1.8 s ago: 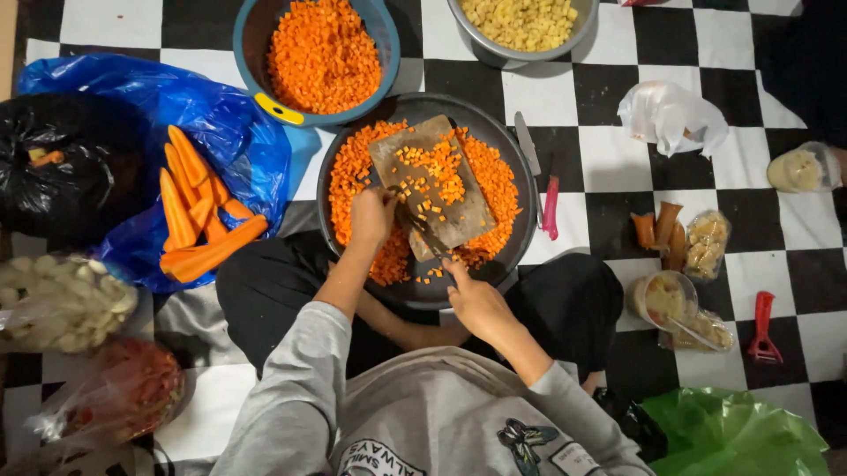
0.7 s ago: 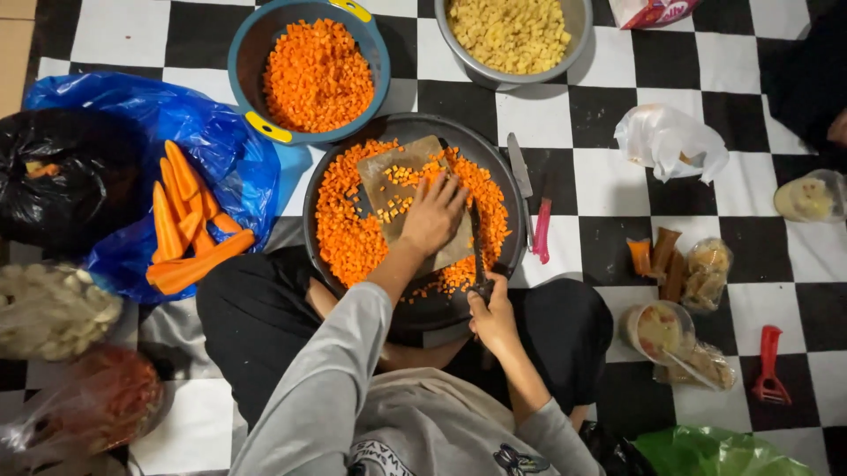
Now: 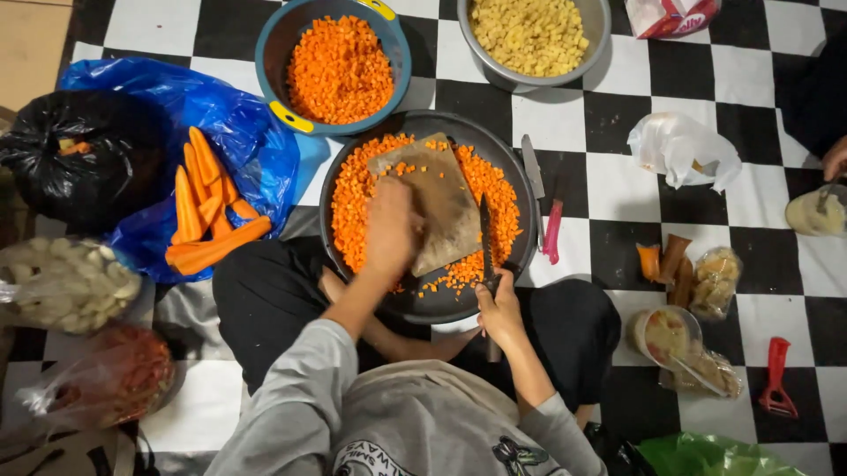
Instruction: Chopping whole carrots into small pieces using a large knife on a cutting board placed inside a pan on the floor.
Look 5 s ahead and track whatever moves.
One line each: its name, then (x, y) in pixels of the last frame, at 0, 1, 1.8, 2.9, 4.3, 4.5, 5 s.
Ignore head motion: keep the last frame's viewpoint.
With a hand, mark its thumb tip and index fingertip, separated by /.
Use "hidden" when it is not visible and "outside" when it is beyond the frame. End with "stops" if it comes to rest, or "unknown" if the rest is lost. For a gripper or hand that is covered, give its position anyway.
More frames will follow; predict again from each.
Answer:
large dark-bladed knife: (487, 251) (472, 255) (473, 259) (442, 231) (452, 238) (448, 232) (443, 226)
peeled carrot piece: (209, 210) (209, 210) (224, 201) (425, 220) (426, 213) stops
bunch of diced carrot: (397, 178) (358, 210) (363, 214) hidden hidden hidden hidden
left hand: (411, 211)/(409, 183) (400, 217)/(393, 186) (233, 183)/(213, 185) (413, 223)/(416, 202) (424, 225)/(419, 210) stops
right hand: (483, 287)/(491, 277) (476, 293)/(481, 284) (478, 297)/(484, 291) (456, 269)/(450, 242) (468, 283)/(463, 265) (453, 271)/(450, 250) (449, 263)/(448, 241)

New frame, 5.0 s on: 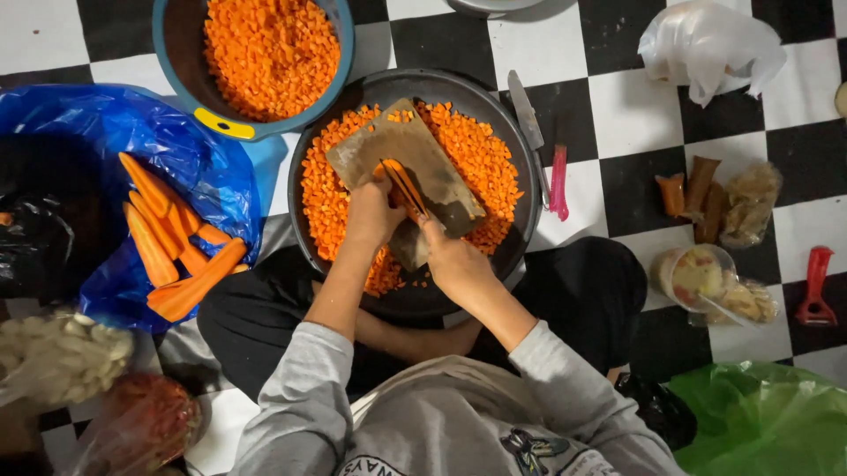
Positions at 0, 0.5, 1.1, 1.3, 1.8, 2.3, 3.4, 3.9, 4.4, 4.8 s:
large dark-bladed knife: (420, 209) (424, 225) (419, 230) (414, 222) (426, 241) (415, 227) (421, 236) (428, 249) (408, 237) (402, 224)
left hand: (400, 209)/(392, 190) (398, 205)/(392, 190) (394, 209)/(385, 200) (393, 209)/(385, 202) (381, 196)/(382, 190) (377, 197)/(381, 196) (376, 193)/(376, 195) (376, 190)/(380, 188) (367, 193)/(371, 191) (370, 195)/(372, 189)
right hand: (434, 252)/(429, 225) (448, 275)/(442, 252) (442, 275)/(433, 251) (427, 261)/(425, 237) (448, 295)/(441, 269) (431, 269)/(423, 239) (434, 274)/(433, 257) (450, 299)/(446, 276) (422, 278)/(416, 253) (417, 263)/(411, 238)

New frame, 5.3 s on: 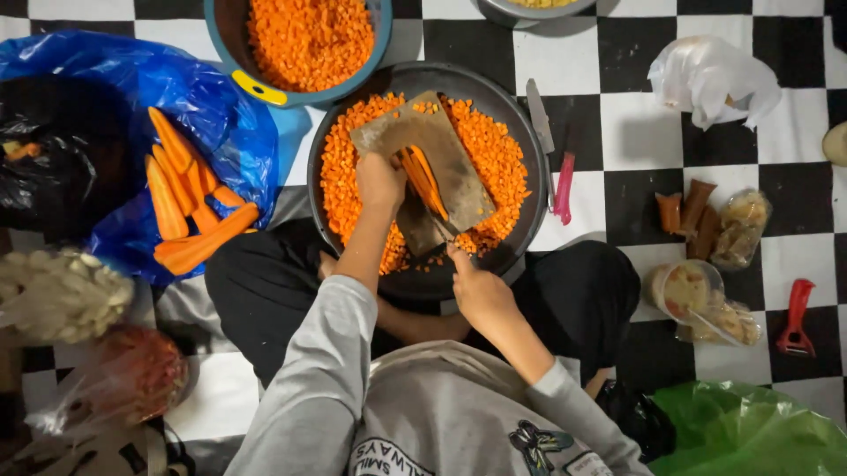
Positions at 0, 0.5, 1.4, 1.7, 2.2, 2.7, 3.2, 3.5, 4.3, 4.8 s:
large dark-bladed knife: (438, 225) (437, 226) (426, 229) (434, 231) (437, 219) (427, 205) (440, 227) (428, 208) (463, 239) (473, 236)
peeled carrot piece: (172, 180) (172, 180) (187, 191) (370, 189) (411, 188) (413, 183) stops
left hand: (398, 165)/(397, 168) (310, 189)/(312, 179) (238, 190)/(238, 189) (369, 198)/(348, 164) (402, 191)/(399, 167) (402, 190)/(399, 173) (400, 182)/(400, 172) (397, 183)/(398, 172) (407, 183)/(381, 147) (397, 181)/(377, 153)
right hand: (459, 277)/(454, 251) (456, 270)/(453, 246) (444, 272)/(442, 251) (444, 263)/(443, 240) (452, 263)/(448, 237) (441, 245)/(434, 216) (456, 277)/(452, 253) (442, 251)/(437, 223) (473, 284)/(473, 258) (488, 281)/(485, 259)

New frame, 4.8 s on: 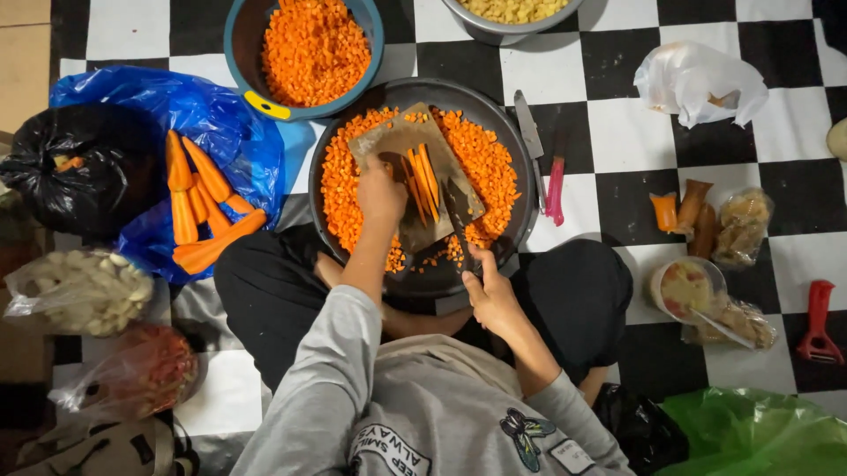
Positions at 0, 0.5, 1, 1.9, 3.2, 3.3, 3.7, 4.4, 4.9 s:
large dark-bladed knife: (458, 233) (465, 236) (474, 235) (461, 233) (443, 202) (441, 197) (446, 208) (444, 213) (435, 203)
peeled carrot piece: (412, 185) (420, 176) (413, 168) (407, 182) stops
left hand: (392, 186)/(374, 160) (425, 184)/(400, 154) (454, 185)/(415, 157) (411, 208)/(389, 178) (397, 199)/(398, 188) stops
right hand: (471, 276)/(470, 256) (475, 277)/(473, 257) (480, 278)/(482, 256) (458, 263)/(462, 242) (451, 248)/(452, 227) (451, 241)/(451, 220) (459, 254)/(459, 237) (459, 262)/(459, 247) (446, 246)/(445, 225)

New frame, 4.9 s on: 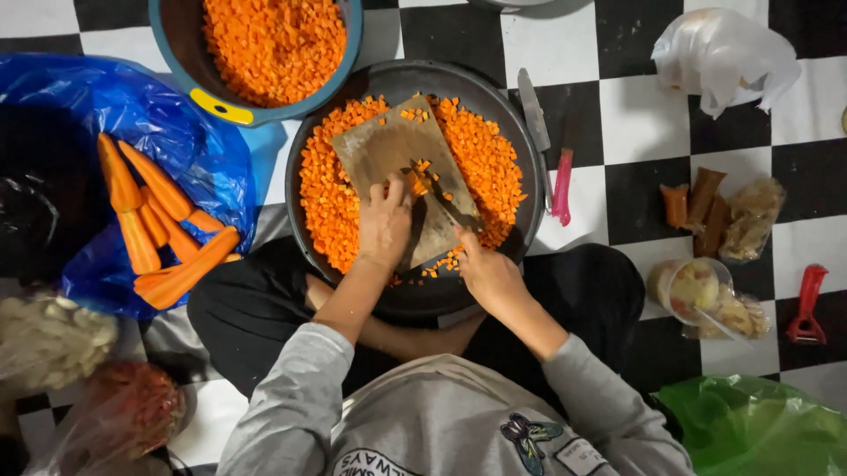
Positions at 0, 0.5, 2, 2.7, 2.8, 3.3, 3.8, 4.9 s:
large dark-bladed knife: (446, 212) (445, 226) (446, 235) (435, 225) (431, 219) (438, 233) (426, 223) (422, 230)
peeled carrot piece: (412, 180) (409, 181) (407, 186) (401, 191) (403, 191) (402, 190) (397, 189) (395, 187)
left hand: (402, 205)/(404, 191) (400, 207)/(401, 187) (406, 203)/(398, 173) (400, 209)/(391, 182) (403, 208)/(391, 183) (398, 207)/(386, 189) (393, 201)/(384, 180) (380, 203)/(376, 179)
right hand: (462, 260)/(458, 235) (467, 277)/(464, 253) (469, 289)/(466, 267) (454, 273)/(450, 250) (450, 262)/(447, 241) (457, 284)/(453, 260) (444, 264)/(440, 246) (446, 280)/(440, 256)

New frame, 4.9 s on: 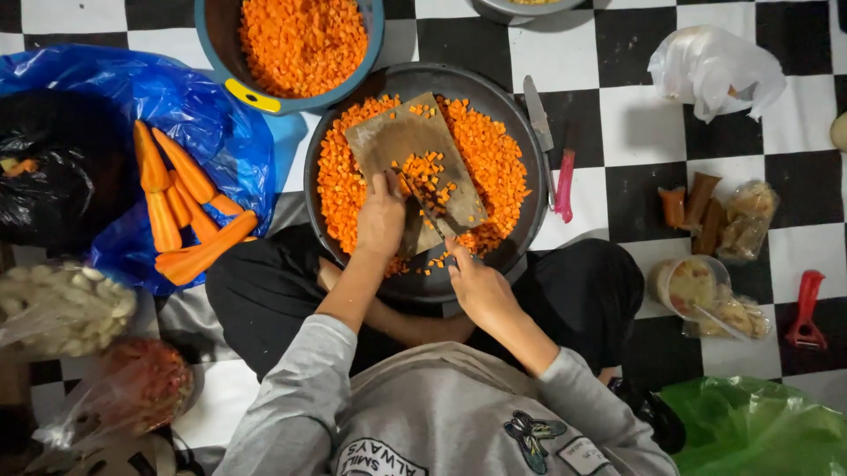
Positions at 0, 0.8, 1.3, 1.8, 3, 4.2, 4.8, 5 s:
peeled carrot piece: (418, 176) (420, 174) (423, 175) (424, 176) (429, 172) (425, 172) (432, 167) (434, 165)
peeled carrot piece: (406, 181) (406, 179) (409, 181) (411, 182) (415, 177) (411, 177) (418, 171) (420, 168)
left hand: (392, 196)/(389, 173) (390, 196)/(386, 171) (383, 195)/(382, 169) (382, 195)/(380, 172) (379, 195)/(382, 173) (380, 186)/(378, 179) (397, 192)/(402, 184) (397, 188)/(401, 181)
right hand: (453, 270)/(448, 248) (448, 267)/(444, 249) (453, 278)/(449, 256) (438, 262)/(435, 244) (442, 265)/(439, 243) (433, 257)/(431, 241) (452, 267)/(449, 243) (450, 261)/(446, 238)

